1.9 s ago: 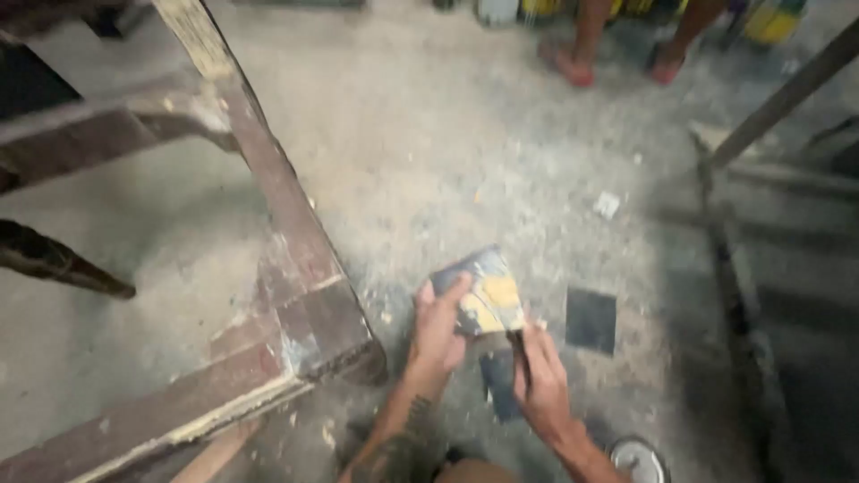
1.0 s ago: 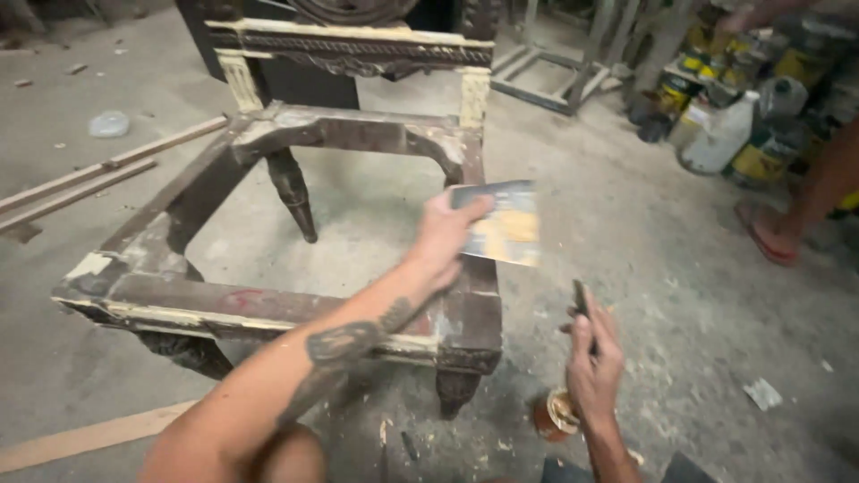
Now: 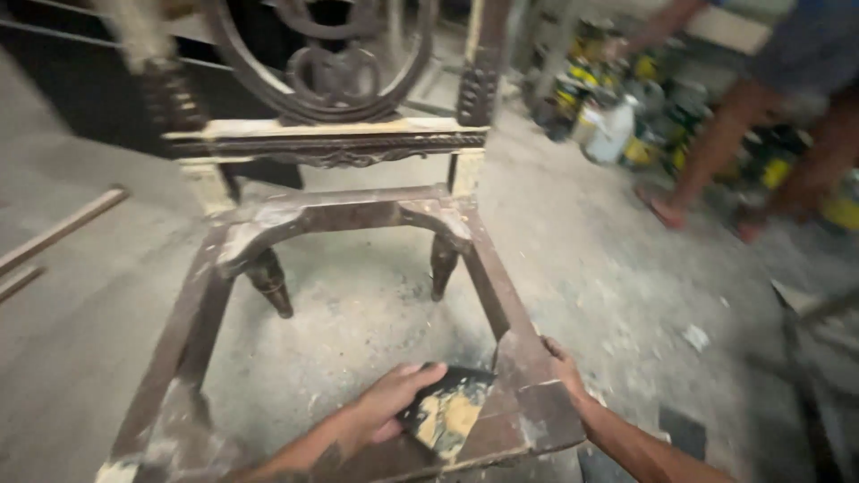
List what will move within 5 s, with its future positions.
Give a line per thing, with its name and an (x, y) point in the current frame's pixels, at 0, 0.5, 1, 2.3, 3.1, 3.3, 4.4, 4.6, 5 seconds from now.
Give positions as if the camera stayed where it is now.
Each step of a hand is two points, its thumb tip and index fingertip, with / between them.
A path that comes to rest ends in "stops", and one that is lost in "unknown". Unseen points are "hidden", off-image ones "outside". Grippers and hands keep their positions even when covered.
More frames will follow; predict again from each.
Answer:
square metal plate with putty: (450, 409) (471, 294) (447, 281) (433, 275) (430, 267) (430, 264) (396, 245) stops
small putty scraper: (573, 332) (550, 321) (541, 264) outside (501, 221) (497, 250) (451, 254) (439, 262) (431, 267)
left hand: (448, 368)/(455, 382) (449, 268)/(463, 276) (423, 255)/(438, 269) (406, 248)/(416, 261) (405, 247)/(414, 259) (415, 253)/(412, 260) (386, 250)/(371, 240) (393, 247)/(380, 232) (390, 251)/(379, 233)
right hand: (533, 354)/(531, 337) (554, 323)/(549, 317) (538, 276)/(548, 241) outside (487, 231)/(507, 213) (486, 264)/(488, 232) (454, 274)/(445, 253) (441, 279)/(430, 260) (427, 281)/(418, 275)

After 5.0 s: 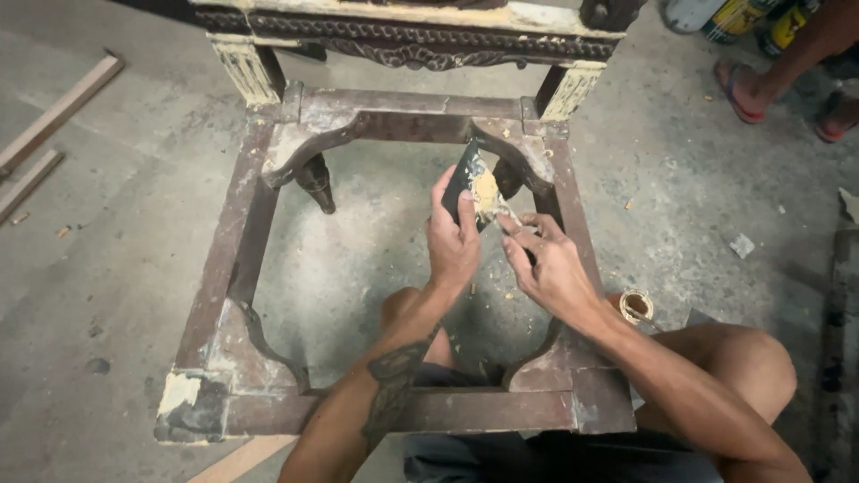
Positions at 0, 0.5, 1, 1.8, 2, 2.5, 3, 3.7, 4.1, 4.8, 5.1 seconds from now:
square metal plate with putty: (474, 188) (484, 175) (482, 190) (487, 197) (486, 197) (489, 199) (493, 203) (496, 201) (493, 193) stops
small putty scraper: (513, 225) (516, 220) outside outside outside outside outside outside (679, 113) (543, 215) (523, 232)
left hand: (467, 196)/(457, 167) (468, 186)/(457, 157) (465, 184)/(456, 165) (471, 195)/(468, 172) (472, 194)/(467, 172) (474, 197)/(470, 174) (478, 198)/(477, 176) (483, 199)/(482, 175) (473, 191)/(463, 169) (482, 204)/(468, 176) (480, 206)/(472, 175)
right hand: (505, 242)/(494, 230) (510, 231)/(500, 227) outside outside outside outside outside outside (682, 110)/(658, 88) (544, 246)/(535, 213) (513, 256)/(506, 238)

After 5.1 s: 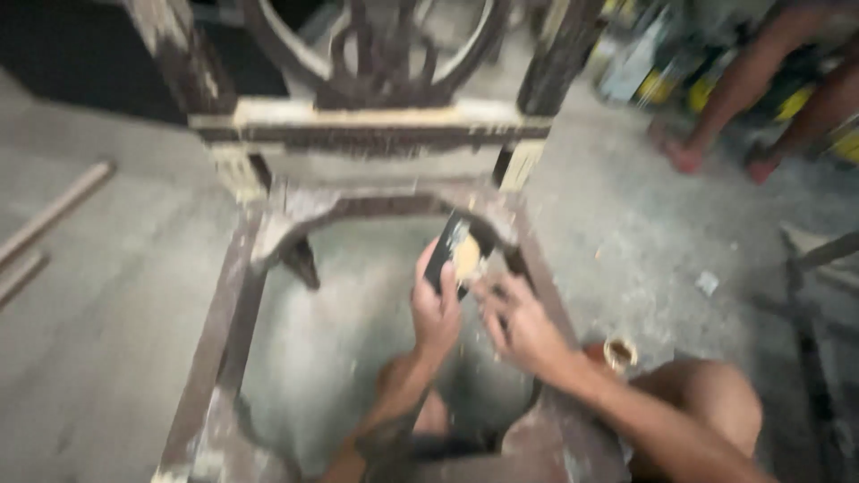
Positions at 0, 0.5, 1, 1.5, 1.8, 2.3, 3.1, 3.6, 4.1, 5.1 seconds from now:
square metal plate with putty: (458, 255) (440, 242) (444, 246) (448, 247) (452, 250) (451, 251) (450, 250) (452, 253) (453, 253) (431, 247)
small putty scraper: (486, 287) (657, 26) outside outside outside outside outside outside outside (476, 250)
left hand: (445, 268)/(435, 242) (427, 248)/(413, 230) (435, 251)/(426, 230) (437, 253)/(428, 231) (442, 256)/(435, 234) (443, 256)/(434, 235) (441, 255)/(433, 233) (443, 257)/(435, 236) (445, 258)/(438, 235) (423, 256)/(409, 233)
right hand: (479, 310)/(472, 294) (648, 49)/(623, 83) outside outside outside (604, 27)/outside outside outside outside (482, 280)/(465, 255)

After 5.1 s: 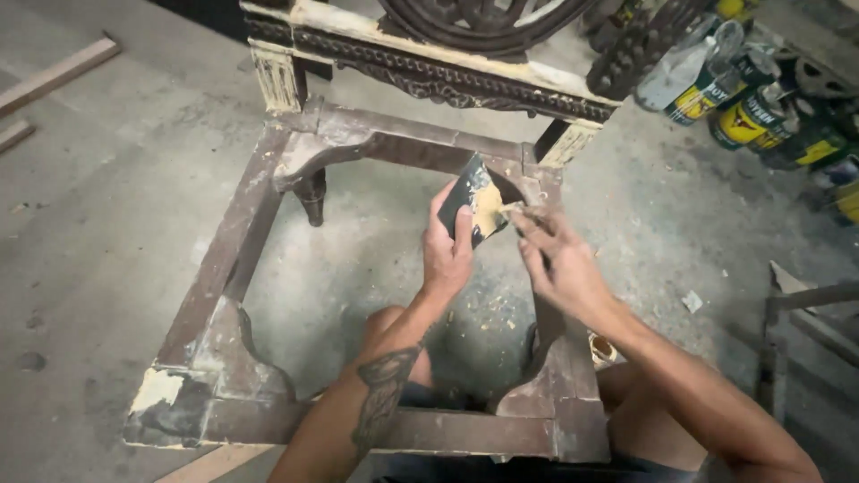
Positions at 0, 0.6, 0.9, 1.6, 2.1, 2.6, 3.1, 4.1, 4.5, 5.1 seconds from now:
small putty scraper: (521, 216) (538, 215) (727, 18) outside outside outside outside outside (687, 58) (553, 215)
left hand: (466, 211)/(455, 183) (458, 203)/(448, 178) (467, 208)/(457, 184) (471, 208)/(459, 185) (471, 205)/(460, 184) (474, 208)/(467, 185) (483, 214)/(478, 188) (479, 217)/(473, 193) (474, 206)/(458, 192) (475, 202)/(464, 201)
right hand: (519, 248)/(507, 219) (540, 253)/(533, 235) (714, 18)/(694, 36) outside outside outside (700, 10)/outside (738, 25)/(700, 7) (684, 94)/(671, 59) (551, 237)/(534, 219)

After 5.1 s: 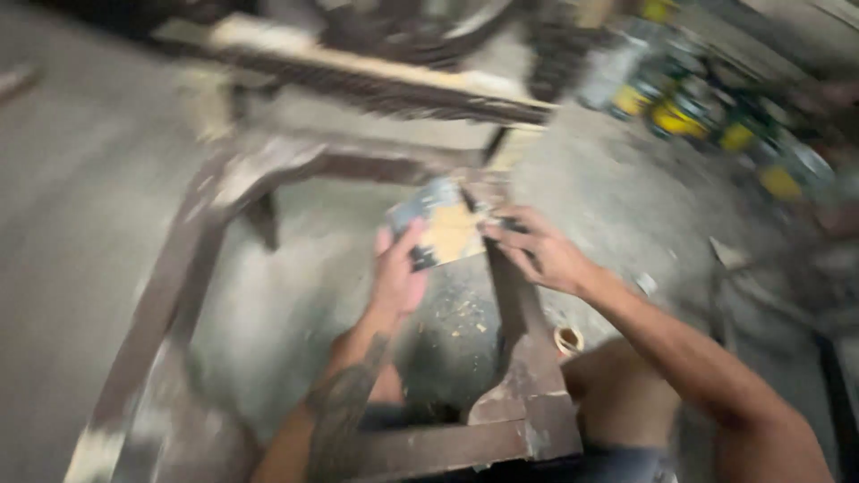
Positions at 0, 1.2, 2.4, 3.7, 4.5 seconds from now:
small putty scraper: (499, 223) (598, 88) (603, 11) (593, 15) (593, 12)
right hand: (501, 244)/(482, 229) (583, 119)/(585, 76) (630, 36)/(584, 15) (626, 45)/(571, 21) (626, 51)/(577, 23)

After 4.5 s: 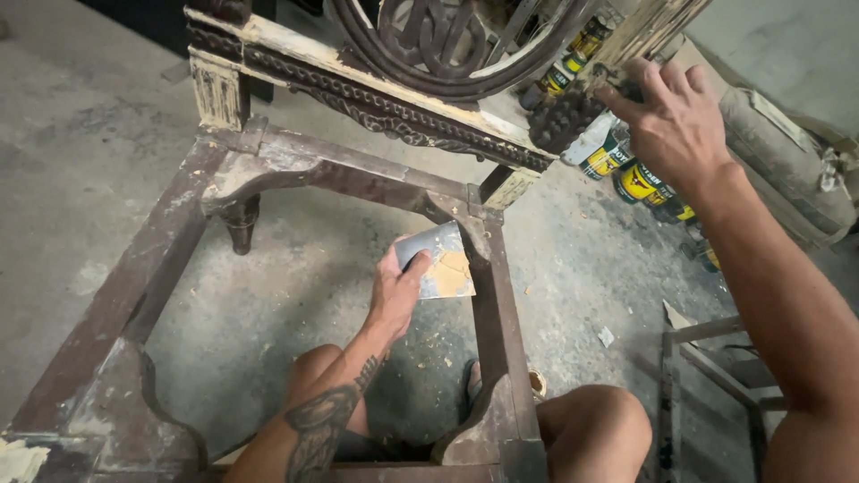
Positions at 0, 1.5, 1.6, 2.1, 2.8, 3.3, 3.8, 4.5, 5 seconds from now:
small putty scraper: (615, 82) (641, 100) (650, 105) (630, 109) (638, 101) (631, 107) (682, 50) (687, 66) (608, 172)
right hand: (639, 122)/(599, 88) (637, 126)/(627, 97) (636, 129)/(630, 106) (606, 134)/(609, 104) (621, 122)/(619, 93) (613, 132)/(616, 101) (661, 77)/(672, 35) (657, 88)/(653, 64) (587, 197)/(596, 158)

